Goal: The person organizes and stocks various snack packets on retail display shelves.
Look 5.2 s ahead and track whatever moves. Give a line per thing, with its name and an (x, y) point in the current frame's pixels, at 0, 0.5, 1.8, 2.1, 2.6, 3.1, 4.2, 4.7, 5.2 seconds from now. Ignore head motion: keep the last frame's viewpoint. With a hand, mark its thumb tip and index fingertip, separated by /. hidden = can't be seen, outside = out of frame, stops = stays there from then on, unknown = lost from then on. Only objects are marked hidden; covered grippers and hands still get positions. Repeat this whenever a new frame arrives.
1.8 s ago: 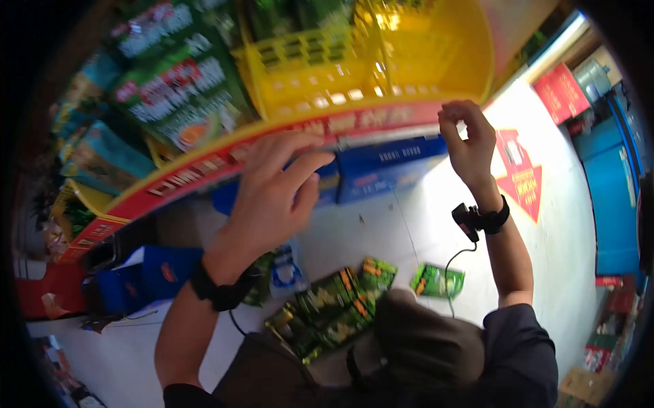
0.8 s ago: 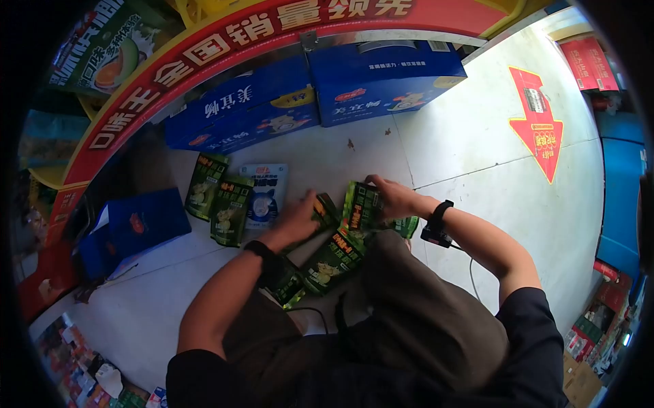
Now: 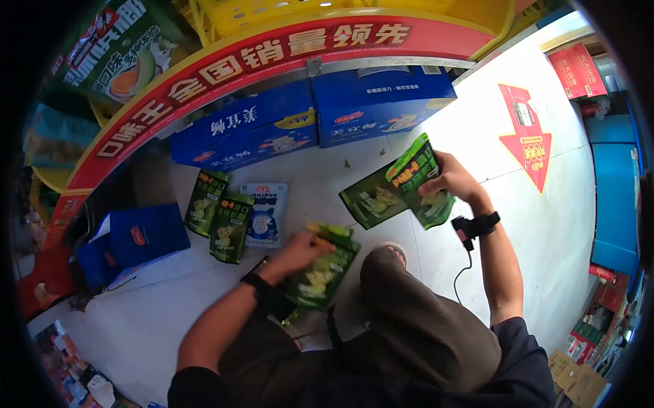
bunch of small green snack packets: (411, 186) (371, 166) hidden hidden hidden hidden hidden hidden hidden
bunch of green snack packets: (322, 269) (342, 231) hidden hidden hidden hidden hidden hidden hidden
left hand: (330, 246)/(327, 240) (336, 180)/(343, 170) unknown
right hand: (423, 192)/(415, 162) (375, 182)/(366, 149) unknown

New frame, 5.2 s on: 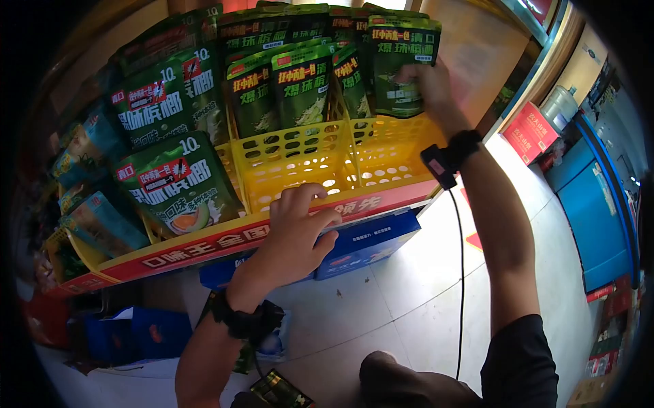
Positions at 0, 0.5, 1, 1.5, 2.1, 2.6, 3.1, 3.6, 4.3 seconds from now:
bunch of green snack packets: (402, 67) (404, 73) (398, 81) stops
pair of green snack packets: (211, 312) (211, 312) (211, 312) (211, 312) (231, 330) (223, 317) (225, 322) (248, 331) (272, 157)
light blue snack packet: (274, 337) (274, 337) (274, 337) (274, 337) (270, 326) (308, 334) (298, 316) (431, 132) (411, 152)
left hand: (333, 233)/(334, 223) (331, 234)/(332, 223) (330, 234)/(332, 224) (256, 364)/(255, 357) (248, 353)/(226, 335) (220, 337)/(204, 308) (226, 329)/(218, 320) (240, 346)/(234, 342) (269, 188)/(248, 197)
right hand: (400, 73)/(404, 56) (405, 68)/(456, 43) (403, 100)/(408, 80) (313, 342)/(307, 339) (265, 339)/(270, 341) (321, 339)/(320, 335) (329, 314)/(329, 318) (437, 163)/(429, 155) (381, 172)/(405, 131)

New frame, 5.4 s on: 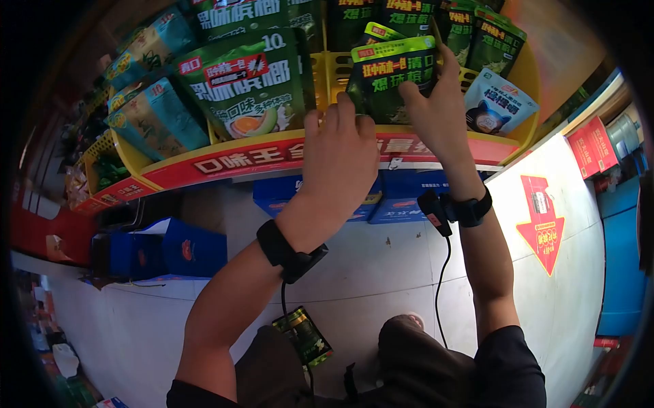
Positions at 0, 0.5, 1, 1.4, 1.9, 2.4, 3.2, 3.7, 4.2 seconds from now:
pair of green snack packets: (392, 80) (382, 76) (386, 79) (394, 55) stops
dark green snack packet: (304, 338) (304, 338) (304, 338) (312, 345) (337, 307) (426, 123) (387, 86) (385, 86) (390, 90)
left hand: (362, 140)/(358, 118) (358, 146)/(359, 124) (330, 286)/(336, 269) (310, 336)/(303, 307) (344, 291)/(335, 284) (363, 188)/(359, 174) (419, 336)/(480, 355) unknown
right hand: (406, 80)/(446, 45) (392, 80)/(425, 59) (413, 79)/(425, 74) (394, 213)/(398, 199) (344, 328)/(333, 301) (437, 213)/(441, 144) (419, 115)/(438, 79) (439, 99)/(452, 67) unknown

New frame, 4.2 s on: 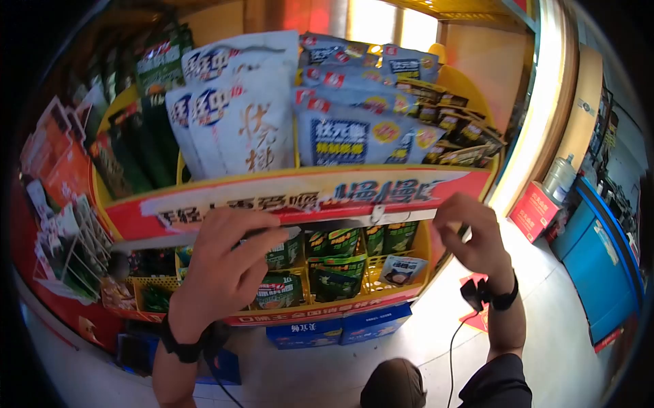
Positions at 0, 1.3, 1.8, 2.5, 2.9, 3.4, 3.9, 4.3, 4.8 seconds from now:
bunch of black and gold snack packets: (462, 138) (450, 144) (453, 142) (471, 116) (488, 102) (449, 132) (461, 143) (372, 298) (279, 389)
left hand: (258, 253)/(279, 233) (316, 189)/(316, 163) (318, 189)/(317, 163) (318, 188)/(318, 162) (326, 189)/(321, 158) (486, 192)/(456, 163) (468, 187)/(448, 169) (372, 331)/(369, 314) (304, 401)/(297, 395)
right hand: (447, 227)/(441, 221) (446, 150)/(443, 113) (449, 146)/(449, 115) (485, 100)/(485, 77) (509, 80)/(514, 59) (469, 120)/(465, 85) (497, 171)/(515, 158) (467, 317)/(482, 309) (277, 381)/(281, 370)

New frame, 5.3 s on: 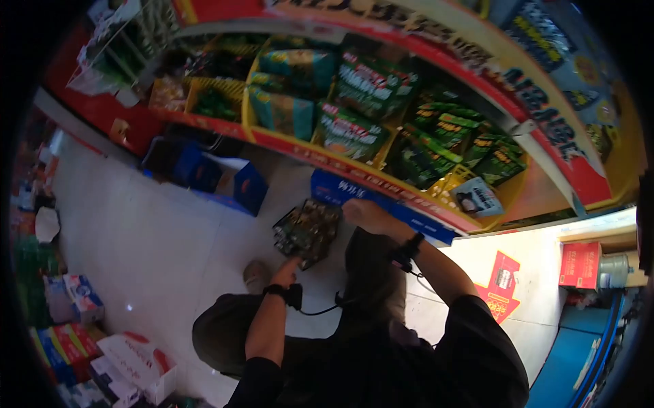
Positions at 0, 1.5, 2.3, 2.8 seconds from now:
black and gold snack packet: hidden (606, 140) (614, 94) (618, 108)
left hand: (296, 274)/(299, 257) (308, 252)/(308, 251) (300, 246)/(303, 247) (302, 249)/(301, 251)
right hand: (344, 217)/(341, 209) (600, 149)/(594, 118) unknown

